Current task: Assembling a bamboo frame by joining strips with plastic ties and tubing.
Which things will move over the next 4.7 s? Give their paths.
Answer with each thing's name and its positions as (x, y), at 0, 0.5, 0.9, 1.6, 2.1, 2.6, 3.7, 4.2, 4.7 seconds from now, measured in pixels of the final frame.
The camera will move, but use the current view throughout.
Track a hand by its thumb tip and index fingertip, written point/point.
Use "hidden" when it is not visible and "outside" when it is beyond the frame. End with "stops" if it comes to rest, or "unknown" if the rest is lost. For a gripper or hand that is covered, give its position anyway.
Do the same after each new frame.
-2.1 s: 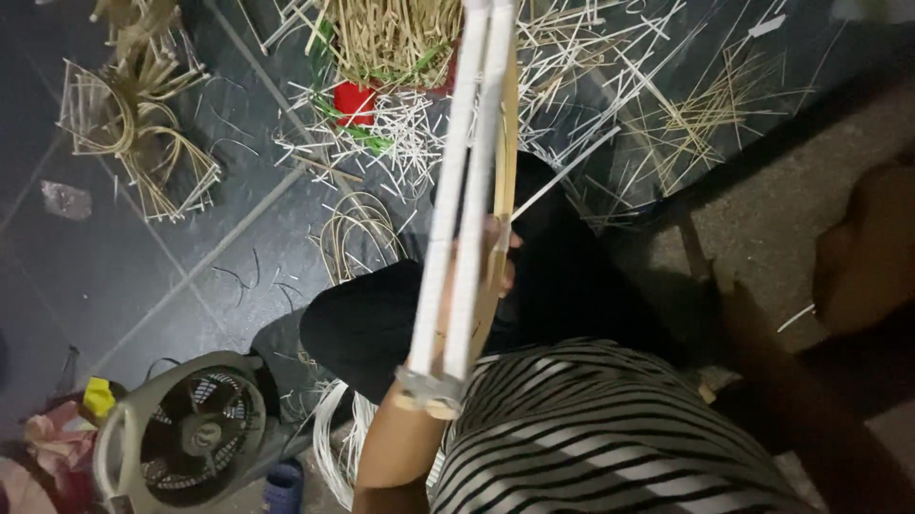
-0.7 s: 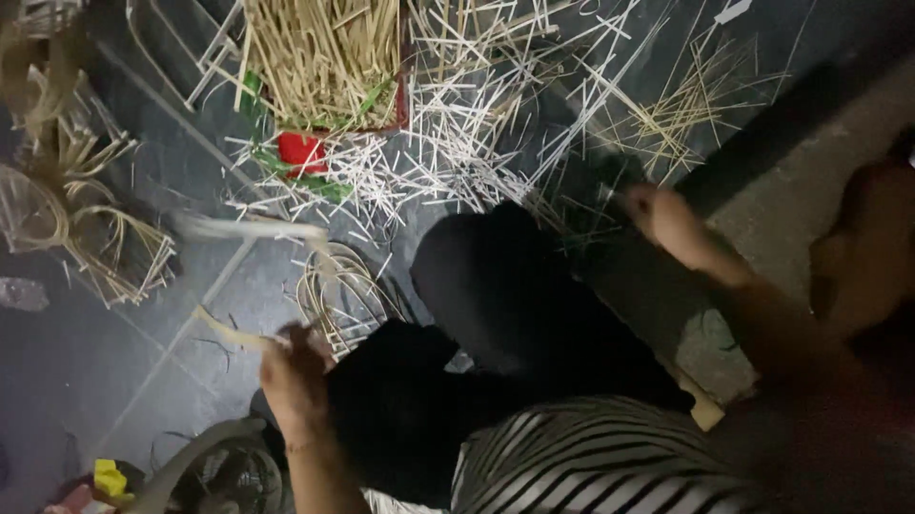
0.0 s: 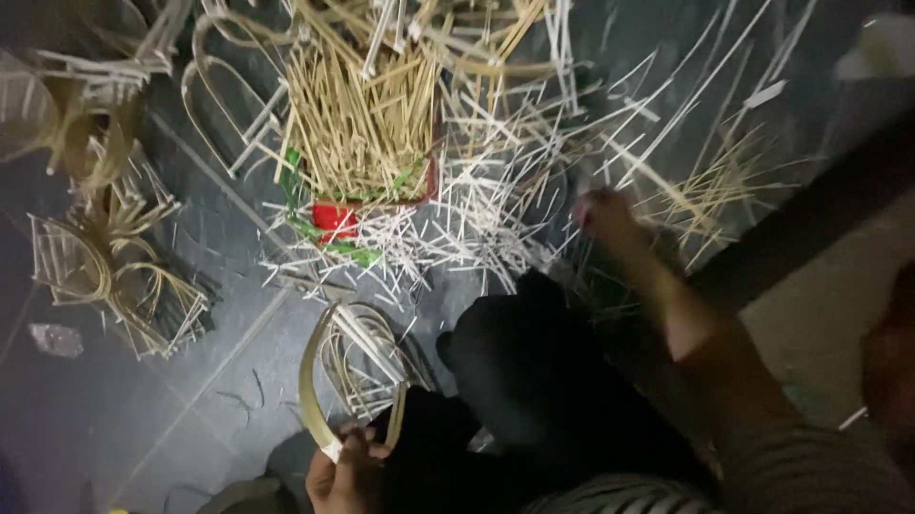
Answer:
U-shaped bamboo frame with white crossbars: (347, 378) (340, 382) (285, 402) (403, 440) (395, 450) (396, 450) (402, 449) (384, 442) (398, 451)
white plastic tie strip: (575, 228) (395, 403) (397, 375) (383, 347) (490, 504) (473, 489) (370, 407) (375, 468) (410, 441)
left hand: (349, 441)/(352, 422) (362, 434)/(372, 442) (310, 447)/(324, 449) (374, 464)/(387, 461) (393, 475)/(391, 455) (393, 473)/(384, 446) (396, 473)/(392, 457) (392, 456)/(395, 443) (403, 471)/(386, 456)
right hand: (581, 201)/(581, 209) (422, 383)/(424, 374) (474, 333)/(472, 324) (388, 390)/(382, 378) (431, 492)/(412, 501) (414, 476)/(398, 491) (406, 430)/(428, 424) (403, 479)/(377, 480) (379, 430)/(391, 422)

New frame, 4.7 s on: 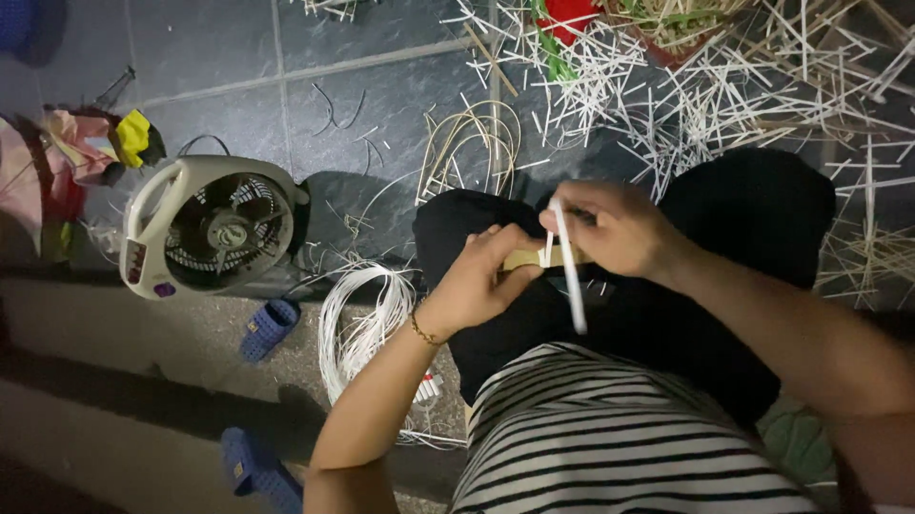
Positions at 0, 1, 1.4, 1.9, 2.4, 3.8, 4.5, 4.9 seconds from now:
U-shaped bamboo frame with white crossbars: (550, 257) (569, 249) (565, 266) (556, 259) (560, 264) (562, 164) (609, 185) (604, 185)
white plastic tie strip: (566, 257) (545, 266) (592, 180) (555, 254) (603, 283) (608, 193) (697, 181) (717, 197)
left hand: (537, 276)/(540, 252) (536, 270)/(537, 251) (546, 289)/(548, 259) (537, 275)/(545, 253) (540, 284)/(543, 260) (523, 214)/(544, 215) (544, 224)/(565, 232) (546, 222)/(574, 221)
right hand: (547, 228)/(558, 229) (559, 305)/(543, 295) (544, 232)/(561, 236) (588, 264)/(588, 255) (550, 257)/(555, 250) unknown

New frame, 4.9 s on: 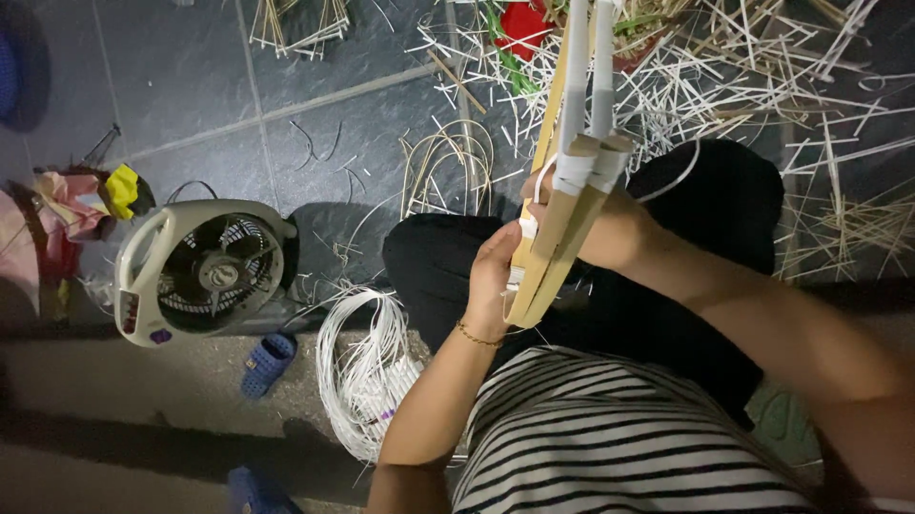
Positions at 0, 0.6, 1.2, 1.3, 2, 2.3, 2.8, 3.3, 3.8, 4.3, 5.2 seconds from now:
U-shaped bamboo frame with white crossbars: (565, 186) (550, 168) (561, 157) (560, 168) (593, 155) (457, 119) (445, 148) (486, 104) (535, 187) (555, 142) (531, 118)
green-handled scissors: hidden hidden hidden hidden hidden hidden hidden hidden (784, 389) (710, 343) (699, 345)
white plastic tie strip: (665, 186) (681, 190) (681, 185) (699, 192) (677, 205) (649, 317) (620, 243) (649, 225) (709, 256) (698, 246) (632, 229)
left hand: (514, 226)/(541, 223) (516, 224)/(541, 226) (521, 218)/(541, 217) (523, 216)/(545, 217) (528, 213)/(546, 214) (482, 192)/(499, 189) (522, 193)/(539, 190) (567, 175)/(583, 177) (644, 202)/(649, 200) (640, 210)/(645, 217) (629, 209)/(627, 206)
right hand: (531, 212)/(537, 203) (540, 221)/(541, 210) (542, 214)/(541, 197) (544, 214)/(541, 193) (544, 247)/(543, 236) (595, 293)/(589, 279) (566, 268)/(555, 260) (808, 313)/(839, 296) (781, 427)/(808, 399) (694, 377)/(732, 333) (707, 362)/(744, 336)

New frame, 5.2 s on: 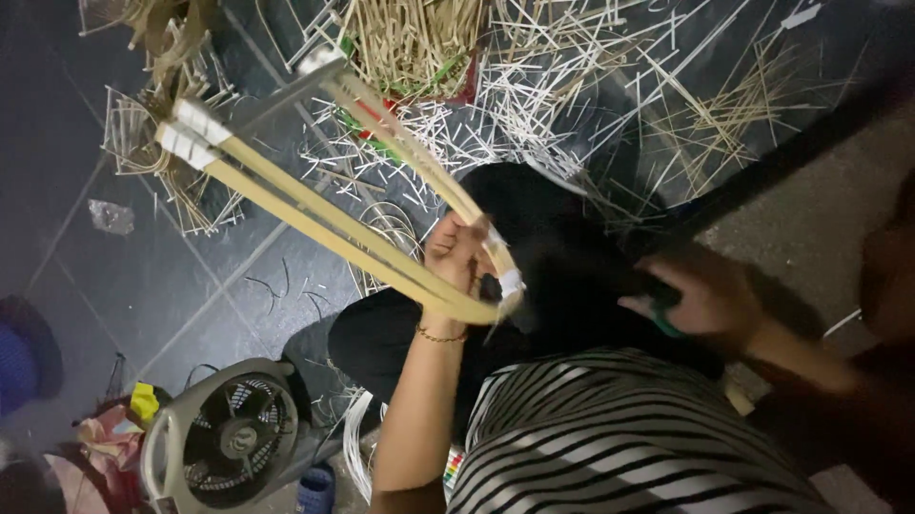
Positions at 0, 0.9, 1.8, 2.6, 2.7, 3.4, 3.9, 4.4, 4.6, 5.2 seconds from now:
U-shaped bamboo frame with white crossbars: (357, 200) (403, 215) (457, 266) (446, 282) (453, 276) (445, 283) (461, 271) (445, 271) (439, 275) (455, 285)
green-handled scissors: (640, 286) (774, 243) hidden hidden hidden hidden hidden hidden hidden hidden
white plastic tie strip: hidden hidden (437, 155) (587, 336) (582, 350) (566, 258) (418, 246) (452, 300) (422, 287) (412, 242)
left hand: (480, 222)/(478, 221) (377, 279)/(359, 266) (411, 275)/(400, 250) (412, 271)/(422, 277) (416, 276)/(429, 284) (438, 296)/(431, 272) (440, 295)/(431, 273) (430, 293)/(430, 284) (431, 297)/(433, 285) (450, 312)/(432, 290)
right hand: (639, 302)/(655, 263) (633, 213)/(637, 217) (434, 163)/(431, 171) (499, 310)/(487, 304) (484, 315)/(473, 311) (451, 280)/(450, 272) (447, 265)/(454, 276) (447, 278)/(433, 267) (452, 307)/(439, 307) (421, 266)/(446, 262)

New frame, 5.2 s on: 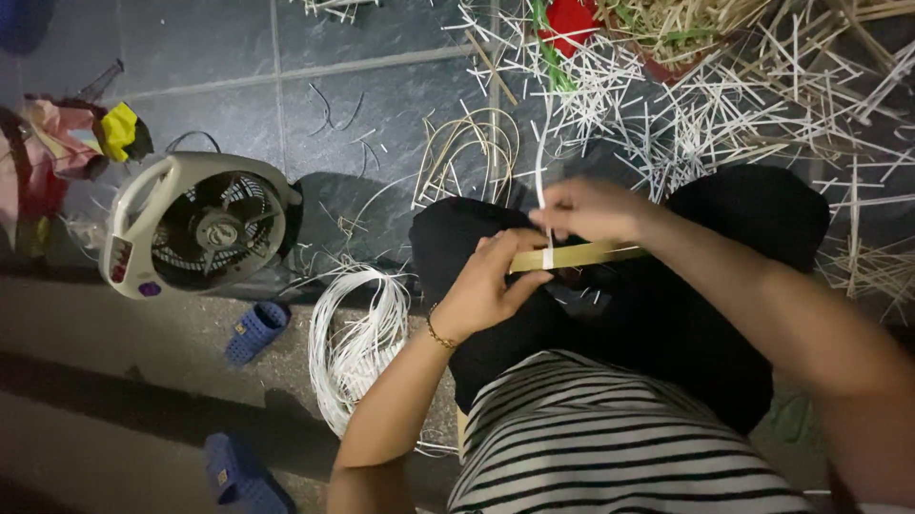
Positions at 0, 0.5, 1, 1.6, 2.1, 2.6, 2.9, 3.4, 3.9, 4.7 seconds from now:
U-shaped bamboo frame with white crossbars: (565, 257) (568, 248) (569, 259) (574, 249) (573, 256) (658, 273) (611, 197) (676, 205) (606, 191) (576, 177)
white plastic tie strip: (540, 186) (545, 256) (558, 176) (565, 313) (534, 172) (550, 216) (598, 203) (585, 199) (586, 196) (585, 222)
left hand: (545, 279)/(546, 248) (539, 263)/(543, 243) (549, 280)/(552, 252) (543, 265)/(548, 248) (546, 273)/(558, 238) (510, 214)/(524, 214) (519, 217)/(535, 231) (542, 230)/(564, 233) stops
right hand: (534, 215)/(554, 226) (554, 301)/(542, 296) (545, 210)/(554, 225) (564, 307)/(552, 298) (540, 226)/(556, 237) (594, 208)/(578, 199) (649, 233)/(623, 218) (574, 220)/(578, 209) (571, 230)/(579, 221) (580, 237)/(579, 220)

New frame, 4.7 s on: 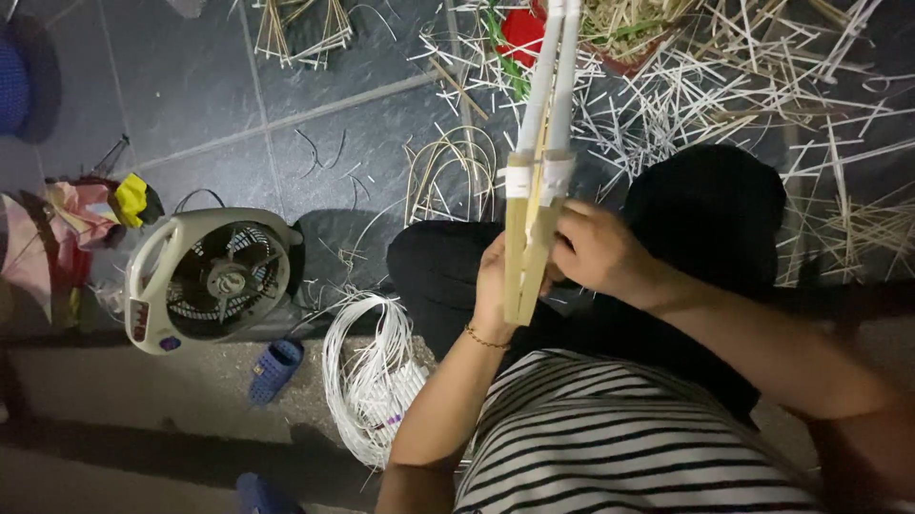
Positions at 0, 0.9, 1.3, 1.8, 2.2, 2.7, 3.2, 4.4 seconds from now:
U-shaped bamboo frame with white crossbars: (539, 178) (660, 178) (667, 171) (689, 177) (508, 163) (676, 159) (696, 175) (699, 181)
white plastic tie strip: (550, 221) (558, 213) (555, 210) (560, 199) (546, 255) (556, 205) (561, 181) (561, 188)
left hand: (518, 237)/(539, 234) (524, 224)/(543, 224) (525, 221)/(541, 223) (530, 223)/(545, 226) (509, 215)/(525, 212) (520, 214)/(536, 214) (525, 212)/(538, 215) (533, 215)/(546, 215)
right hand: (548, 237)/(545, 220) (544, 255)/(534, 229) (542, 250)/(533, 225) (546, 240)/(545, 225) (563, 268)/(558, 249) (530, 241)/(530, 218) (539, 227)/(543, 213) (541, 236)/(539, 219)

